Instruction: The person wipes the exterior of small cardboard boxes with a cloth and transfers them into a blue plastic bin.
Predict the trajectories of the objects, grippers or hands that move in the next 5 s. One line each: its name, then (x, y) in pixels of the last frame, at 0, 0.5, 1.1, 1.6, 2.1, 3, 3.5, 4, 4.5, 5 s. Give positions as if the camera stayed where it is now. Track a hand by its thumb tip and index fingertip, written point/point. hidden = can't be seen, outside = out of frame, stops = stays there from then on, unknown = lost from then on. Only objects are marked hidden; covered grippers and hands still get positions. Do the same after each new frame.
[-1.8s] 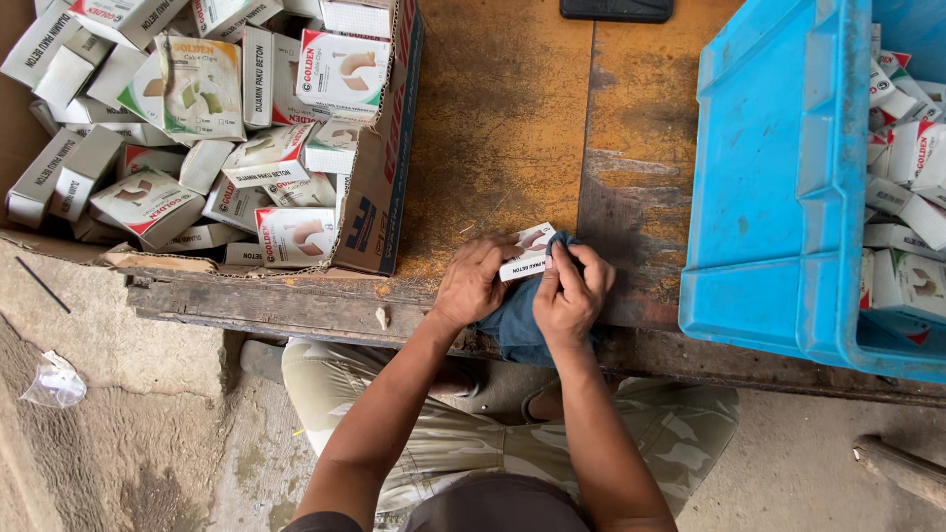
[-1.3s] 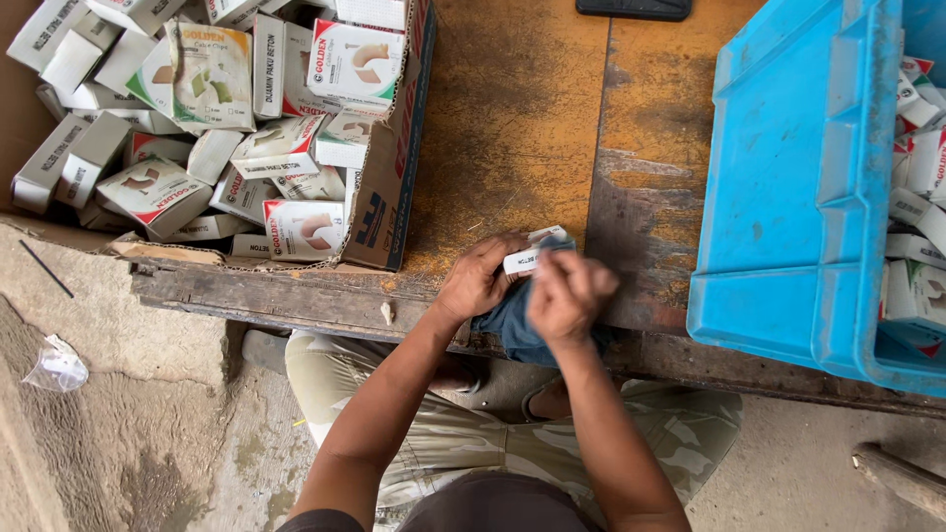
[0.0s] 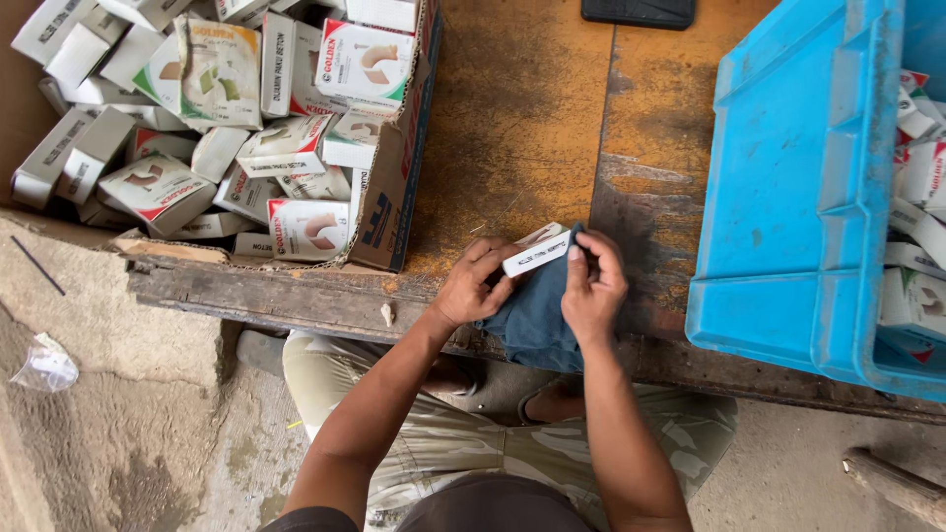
dark blue cloth: (535, 316) (524, 318) (523, 318) (522, 320) (520, 324) (515, 324) (517, 322) stops
right hand: (578, 249)/(576, 239) (556, 265)/(547, 248) (555, 273)/(546, 250) (556, 264)/(548, 246) (552, 267)/(543, 250) (539, 275)/(526, 263) (550, 272)/(534, 256) (533, 281)/(532, 255) (546, 282)/(527, 251) (567, 268)/(555, 238)

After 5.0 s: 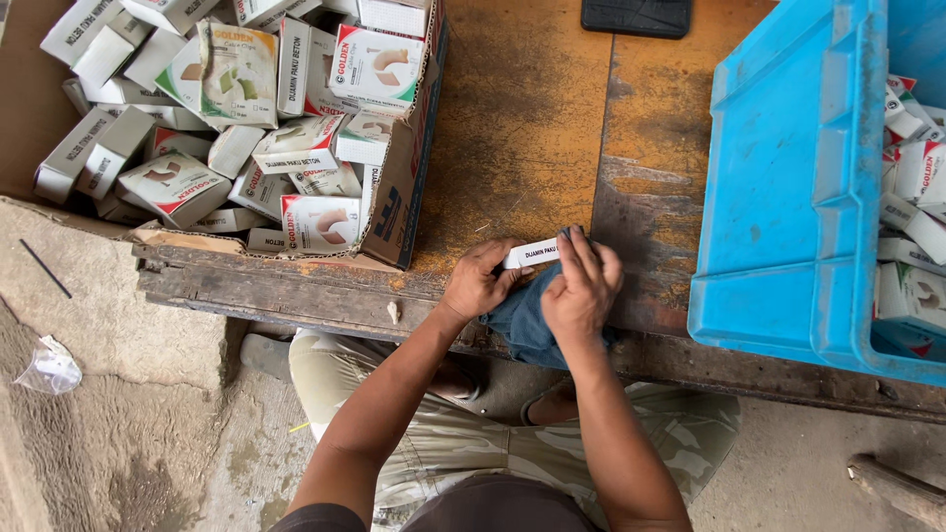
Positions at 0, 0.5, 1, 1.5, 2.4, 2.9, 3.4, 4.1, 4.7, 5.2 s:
small white cardboard box with red and green print: (534, 254) (537, 256) (547, 251) (542, 249) (535, 238) (536, 241) (540, 235) (541, 244) stops
left hand: (524, 267)/(523, 245) (527, 266)/(525, 250) (521, 266)/(525, 250) (524, 265)/(518, 220) (532, 268)/(510, 219) (527, 269)/(512, 220) (519, 268)/(517, 224) (519, 278)/(516, 226) (524, 280)/(517, 220) (530, 286)/(523, 227)
right hand: (570, 266)/(559, 236) (539, 278)/(527, 257) (522, 292)/(503, 263) (582, 267)/(586, 242) (552, 283)/(588, 245) (550, 262)/(569, 277) (515, 256)/(522, 240) (546, 250)/(542, 227) (557, 245)/(562, 223) (556, 251)/(564, 226)

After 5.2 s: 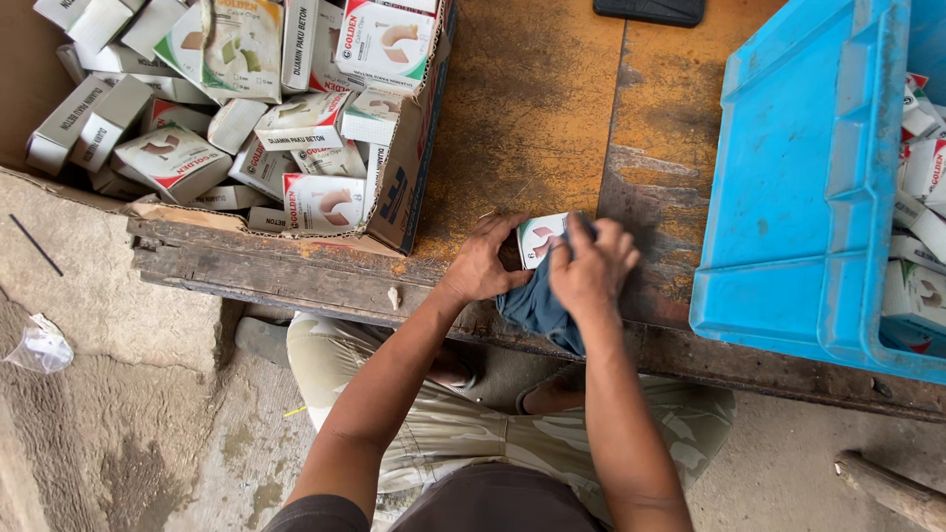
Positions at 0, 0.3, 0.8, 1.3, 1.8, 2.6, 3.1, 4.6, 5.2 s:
right hand: (560, 240)/(569, 216) (535, 259)/(532, 236) (546, 258)/(545, 235) (550, 282)/(542, 257) (548, 283)/(543, 254) (596, 265)/(601, 245) (567, 283)/(559, 262) (530, 262)/(546, 224) (532, 263)/(545, 230)

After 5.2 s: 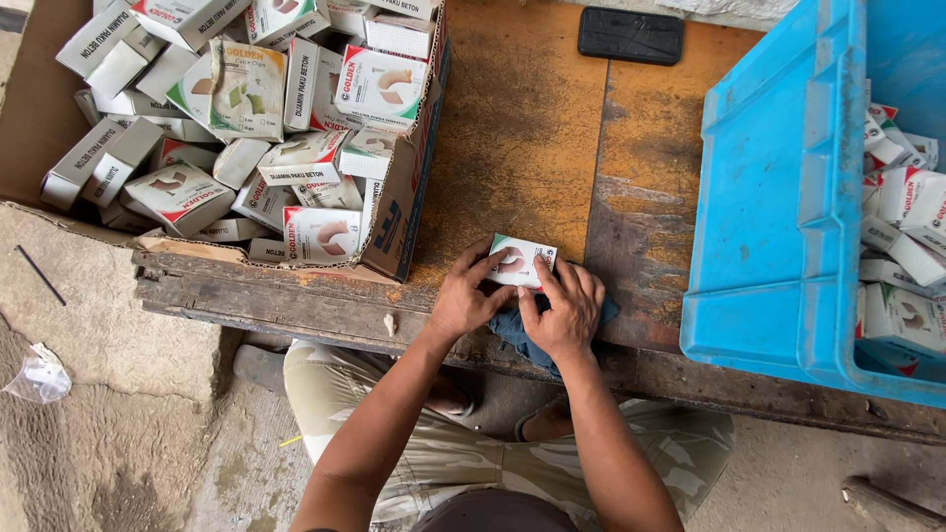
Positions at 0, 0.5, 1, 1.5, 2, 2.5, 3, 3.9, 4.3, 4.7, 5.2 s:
small white cardboard box with red and green print: (520, 262) (529, 268) (534, 274) (536, 272) (537, 276) (538, 278) (540, 277) (664, 153) outside outside outside
left hand: (517, 287)/(507, 250) (526, 297)/(508, 253) (529, 300)/(508, 255) (534, 299)/(512, 255) (536, 304)/(513, 258) (533, 305)/(511, 261) (533, 302)/(524, 264) (643, 201)/(633, 137) outside outside outside
right hand: (524, 289)/(536, 257) (537, 290)/(549, 262) (539, 291)/(553, 263) (542, 290)/(556, 262) (543, 293)/(558, 266) (543, 294)/(558, 268) (547, 291)/(559, 262) (685, 181)/(707, 120) outside outside outside

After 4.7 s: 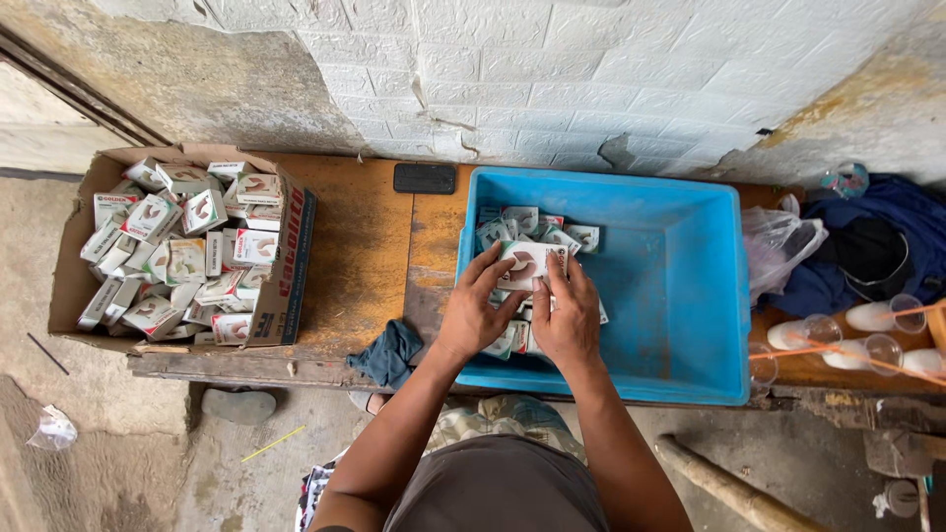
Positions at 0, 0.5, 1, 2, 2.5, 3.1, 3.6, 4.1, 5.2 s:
small white cardboard box with red and green print: (532, 266) (573, 252) (591, 247) (597, 259) (607, 266) (595, 231) (618, 230) (647, 233) (648, 237)
left hand: (525, 291)/(513, 262) (565, 277)/(553, 245) (582, 272)/(569, 237) (587, 283)/(574, 249) (597, 293)/(590, 259) (588, 253)/(579, 223) (608, 254)/(601, 223) (636, 249)/(627, 226) (629, 250)/(618, 237)
right hand: (537, 281)/(549, 254) (575, 270)/(588, 243) (588, 263)/(603, 238) (595, 275)/(613, 250) (598, 279)/(617, 257) (594, 248)/(604, 228) (617, 241)/(629, 222) (642, 248)/(659, 234) (631, 248)/(656, 242)

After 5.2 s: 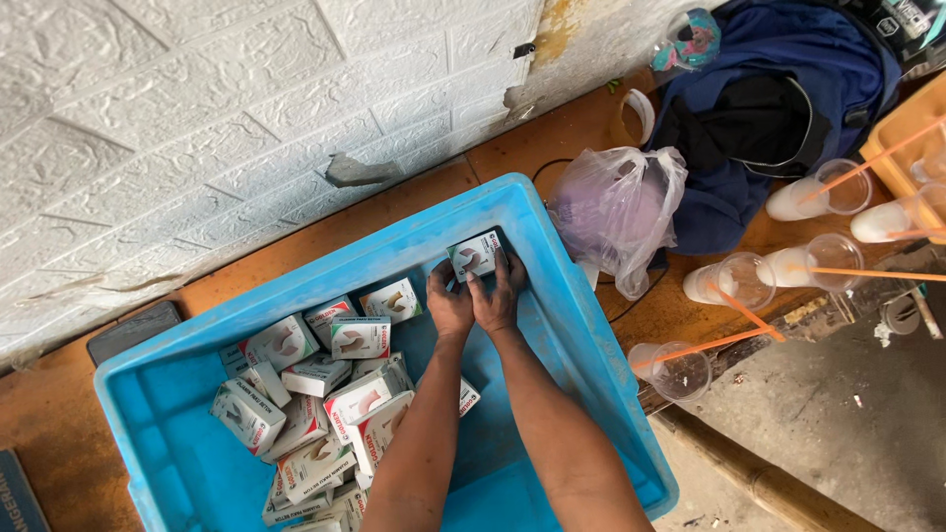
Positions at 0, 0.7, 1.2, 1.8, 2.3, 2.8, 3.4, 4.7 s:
left hand: (469, 276)/(450, 264) (481, 279)/(460, 263) (470, 271)/(450, 259) (401, 337)/(381, 319) (349, 399)/(333, 378) (289, 459)/(273, 437) outside/(196, 517) outside
right hand: (469, 276)/(497, 250) (487, 273)/(493, 260) (494, 278)/(499, 265) (441, 312)/(438, 299) (391, 363)/(394, 350) (325, 415)/(330, 396) (263, 477)/(266, 456) outside

